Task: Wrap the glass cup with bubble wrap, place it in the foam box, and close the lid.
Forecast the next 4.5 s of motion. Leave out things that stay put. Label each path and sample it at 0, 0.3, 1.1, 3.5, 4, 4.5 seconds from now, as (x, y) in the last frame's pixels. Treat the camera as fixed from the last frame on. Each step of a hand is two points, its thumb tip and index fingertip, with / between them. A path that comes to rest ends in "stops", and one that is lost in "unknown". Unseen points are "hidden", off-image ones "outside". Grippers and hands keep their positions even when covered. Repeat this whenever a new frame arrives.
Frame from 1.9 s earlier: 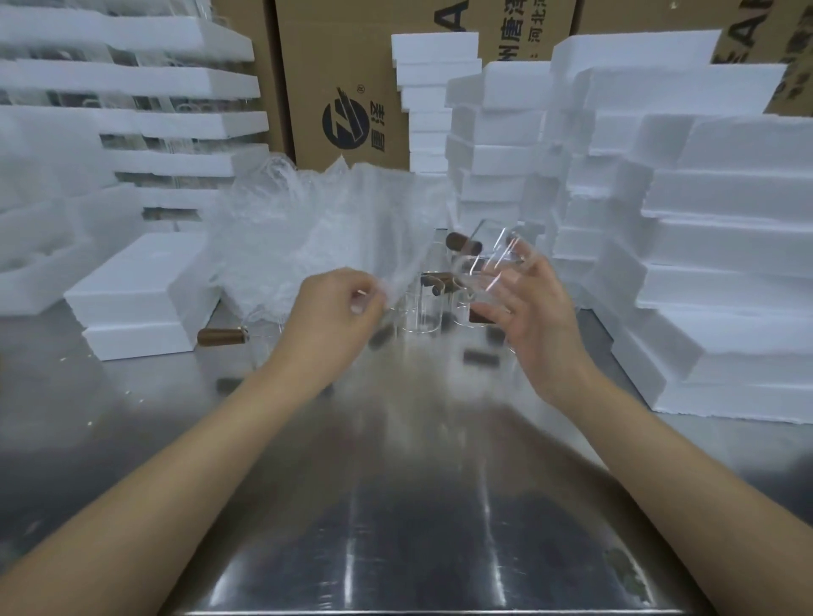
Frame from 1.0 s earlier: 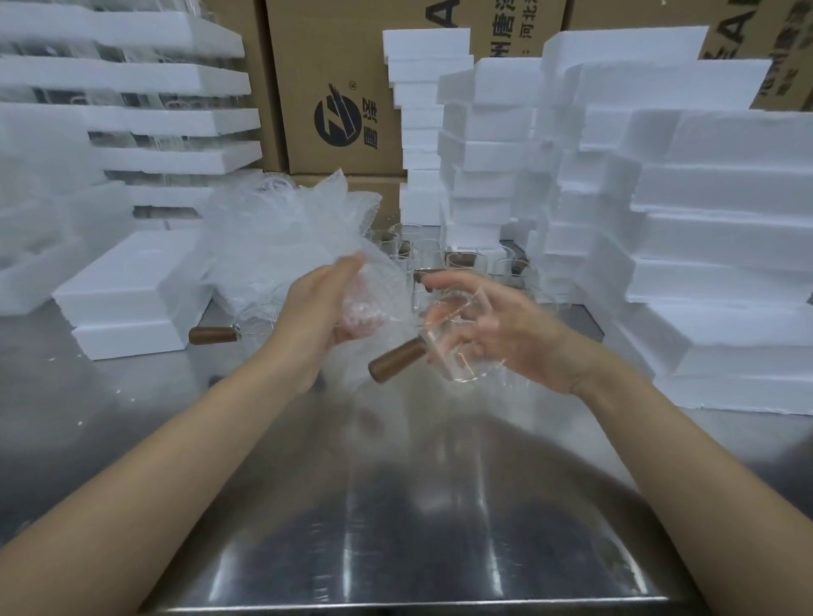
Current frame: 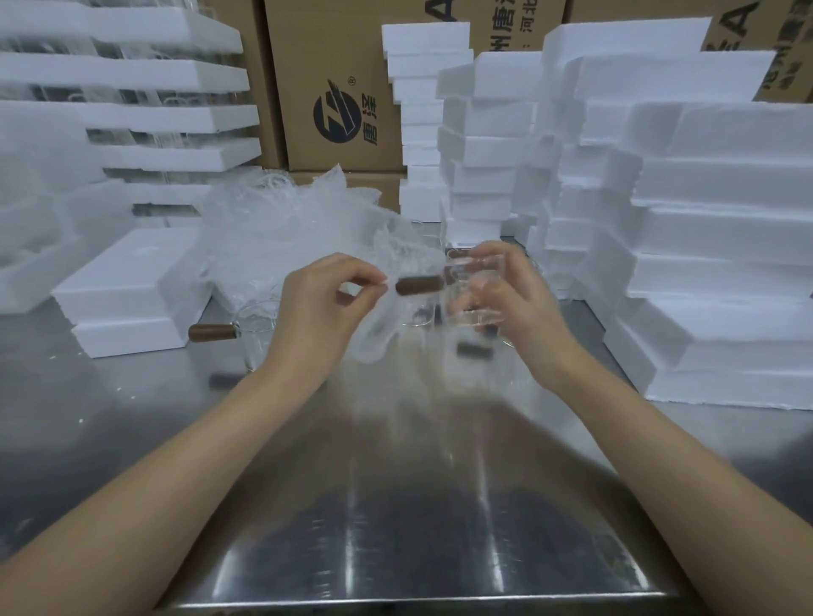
glass cup with wooden handle: (473, 287) (457, 298) (411, 305) (421, 282) (417, 290) (457, 323)
bubble wrap bag: (391, 286) (379, 274) (409, 253) (446, 270) (420, 271) (457, 317)
left hand: (378, 285)/(386, 283) (379, 276)/(392, 263) (452, 314)/(458, 298) (416, 306)/(395, 226) (368, 288)/(396, 282) (492, 345)/(432, 294)
right hand: (467, 276)/(466, 255) (451, 283)/(448, 269) (408, 350)/(401, 348) (434, 335)/(425, 317) (429, 302)/(418, 284) (445, 337)/(443, 296)

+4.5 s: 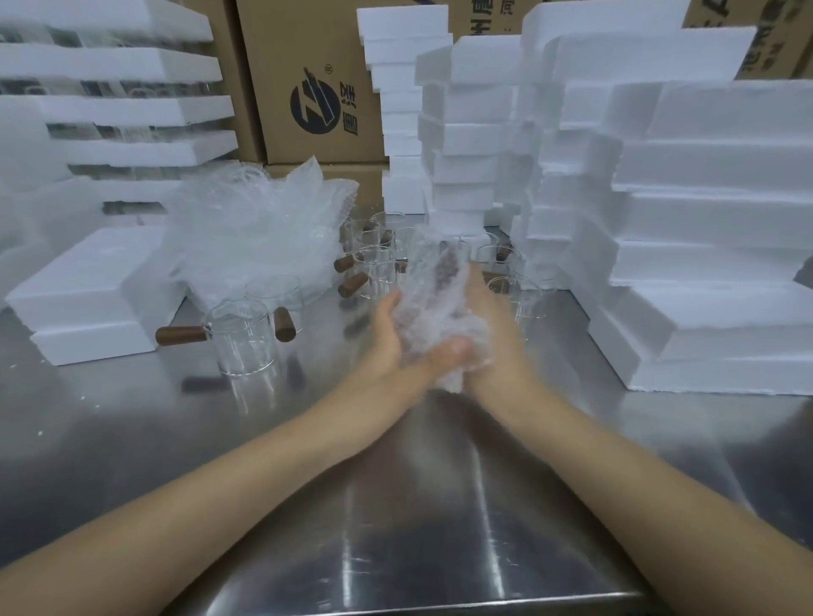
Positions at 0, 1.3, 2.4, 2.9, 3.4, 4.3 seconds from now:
glass cup with wooden handle: (436, 318) (379, 307) (375, 308) (384, 278) (387, 277) (399, 305)
bubble wrap bag: (436, 311) (377, 302) (382, 301) (390, 274) (395, 274) (406, 297)
left hand: (470, 341)/(410, 288) (406, 318)/(419, 302) (360, 246)/(353, 299) (298, 220)/(357, 246) (352, 253)/(369, 243) (386, 270)/(408, 315)
right hand: (424, 333)/(420, 290) (369, 338)/(374, 279) (373, 335)/(386, 274) (425, 277)/(404, 262) (408, 287)/(382, 270) (392, 348)/(378, 283)

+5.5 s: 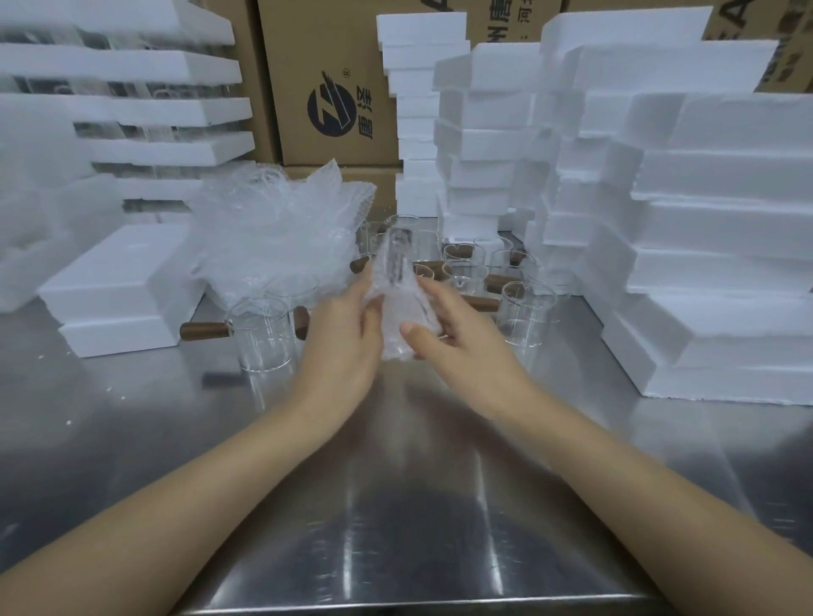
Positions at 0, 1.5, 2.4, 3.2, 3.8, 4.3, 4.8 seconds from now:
glass cup with wooden handle: (403, 311) (411, 287) (417, 308) (421, 315) (399, 302) (377, 282) (359, 263)
bubble wrap bag: (401, 301) (412, 276) (418, 306) (423, 313) (402, 299) (384, 274) (364, 254)
white foam box base: (720, 122) (720, 122) (720, 122) (720, 122) (771, 119) (624, 1) (483, 291)
left hand: (369, 294)/(404, 295) (419, 316)/(433, 264) (402, 282)/(427, 263) (438, 326)/(419, 296) (414, 318)/(388, 340) (389, 279)/(377, 275) (368, 252)/(367, 261)
right hand: (400, 325)/(407, 275) (443, 272)/(417, 293) (452, 279)/(433, 281) (451, 286)/(444, 292) (652, 120)/(690, 83) (606, 46)/outside (566, 180)/(553, 214)

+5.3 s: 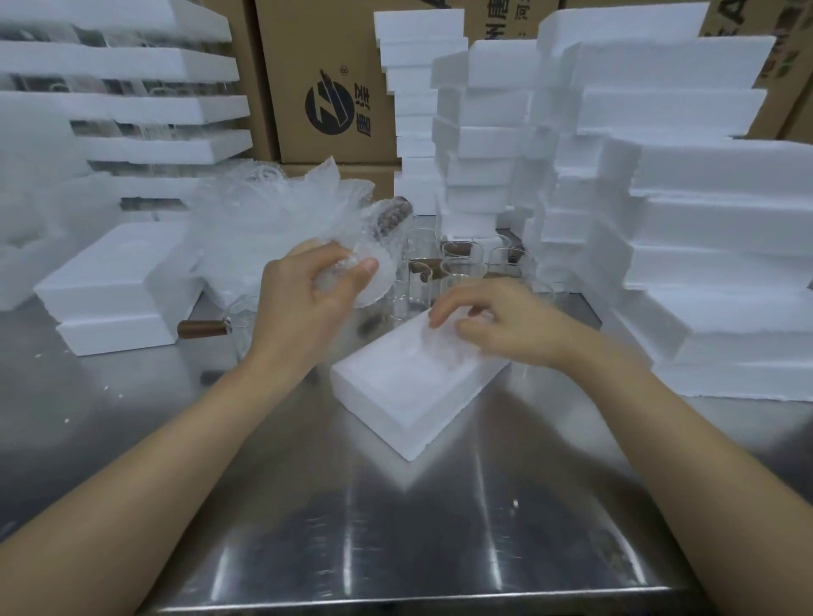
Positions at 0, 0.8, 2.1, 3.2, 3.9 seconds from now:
glass cup with wooden handle: (358, 264) (389, 315) (409, 307) hidden hidden
bubble wrap bag: (365, 255) (395, 311) (415, 305) hidden hidden
white foam box base: (422, 375) (418, 349) (444, 348) (444, 348) (448, 359)
white foam box lid: (711, 169) (711, 169) (667, 71) (451, 291) (452, 305)
left hand: (371, 255)/(367, 263) (394, 327)/(373, 327) (374, 270)/(360, 247) (373, 253)/(360, 304) (383, 282)/(380, 321)
right hand: (460, 321)/(431, 326) (469, 318)/(443, 314) (622, 145)/(719, 111) (522, 289)/(512, 304) (513, 292)/(509, 308)

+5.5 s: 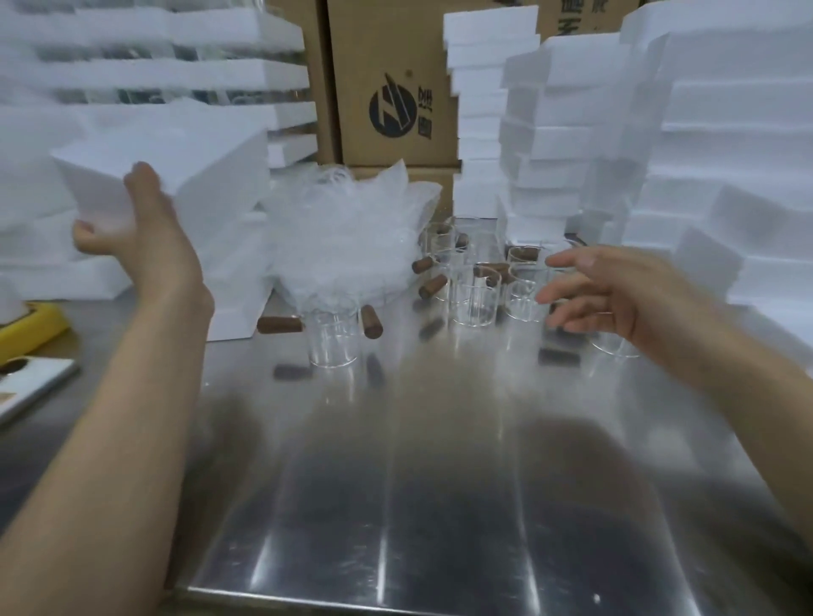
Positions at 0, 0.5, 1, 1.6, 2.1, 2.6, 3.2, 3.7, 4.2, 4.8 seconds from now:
white foam box base: (178, 203) (200, 227) (242, 225) stops
white foam box lid: (165, 159) (190, 180) (236, 187) stops
glass cup with wooden handle: (354, 307) (354, 307) (354, 307) (354, 307) (354, 307) (354, 307) (357, 315) (411, 312) (471, 325) (471, 326)
glass cup with wooden handle: (333, 333) (333, 333) (333, 333) (333, 333) (333, 333) (333, 333) (333, 333) (333, 333) (352, 318) (369, 304)
left hand: (136, 171)/(90, 224) (169, 187)/(116, 232) (237, 228)/(95, 216) (267, 248)/(129, 238) (288, 275)/(172, 255) (277, 220)/(276, 206) (393, 329)/(393, 294) (457, 332)/(465, 323) (396, 328)/(359, 244) (394, 306)/(385, 255)
right hand: (574, 256)/(546, 263) (555, 282)/(533, 278) (550, 289)/(529, 286) (523, 331)/(505, 329) (509, 351)/(489, 349) (509, 338)/(492, 343) (500, 339)/(488, 349) (502, 341)/(486, 347) (496, 319)/(502, 324) (496, 334)/(501, 340)

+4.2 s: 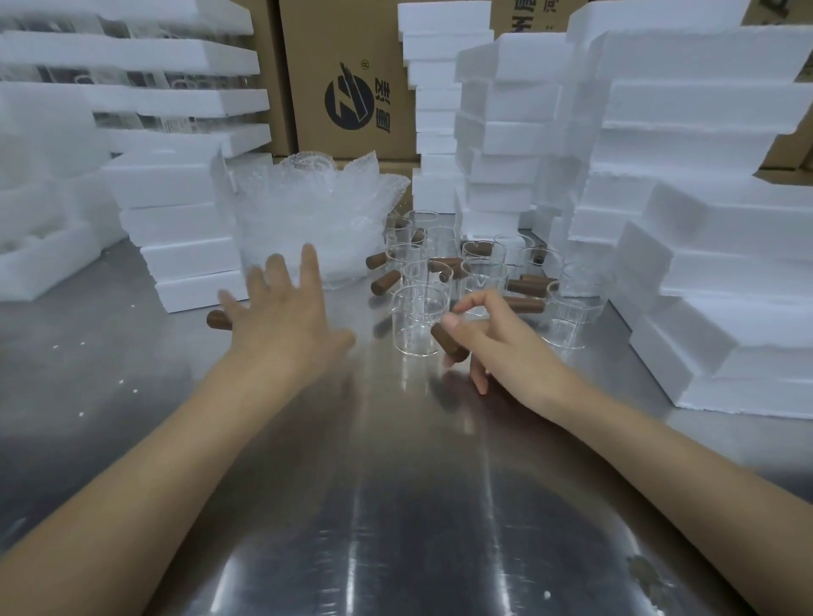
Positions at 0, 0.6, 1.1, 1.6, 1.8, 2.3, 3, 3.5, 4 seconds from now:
glass cup with wooden handle: (420, 320) (421, 321) (425, 321) (419, 316) (418, 317) (466, 287) (508, 255) (485, 271) (452, 297)
glass cup with wooden handle: (296, 317) (317, 300) (321, 297) (321, 297) (321, 297) (321, 297) hidden hidden hidden
bubble wrap bag: hidden hidden hidden (329, 212) (320, 178) (367, 236) (378, 328) (384, 328) (362, 308)
left hand: (345, 325)/(305, 239) (345, 302)/(335, 250) (426, 314)/(423, 287) (319, 236)/(319, 238) (287, 197)/(304, 184) (397, 298)/(408, 284) (411, 258)/(421, 272) (359, 262)/(394, 255) (396, 359)/(401, 345)
right hand: (443, 314)/(451, 319) (446, 329)/(451, 335) (450, 324)/(442, 343) (449, 321)/(442, 339) (448, 321)/(441, 338) (523, 260)/(501, 302) (574, 248)/(537, 278) (548, 254)/(523, 268) (510, 250)/(478, 275)

